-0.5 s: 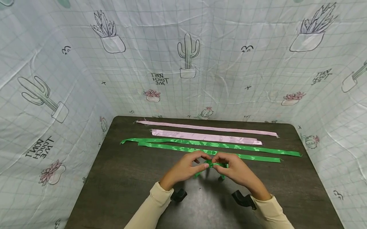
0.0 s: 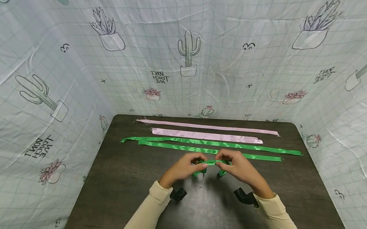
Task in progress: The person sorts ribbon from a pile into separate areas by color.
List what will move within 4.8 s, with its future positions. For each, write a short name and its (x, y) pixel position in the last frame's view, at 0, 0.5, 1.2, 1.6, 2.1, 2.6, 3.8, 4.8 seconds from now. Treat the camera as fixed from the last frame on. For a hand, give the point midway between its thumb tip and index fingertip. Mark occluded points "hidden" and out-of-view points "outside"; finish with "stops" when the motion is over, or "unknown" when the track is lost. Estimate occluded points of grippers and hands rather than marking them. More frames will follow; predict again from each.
green satin ribbon: (211, 163) (211, 162) (210, 159) (209, 160) (207, 160) (206, 158) (206, 155) (207, 154)
left hand: (214, 164) (207, 163) (190, 158) (179, 156) (164, 154) (151, 151) (151, 142) (154, 143)
right hand: (221, 163) (226, 161) (245, 159) (253, 160) (266, 160) (276, 161) stops

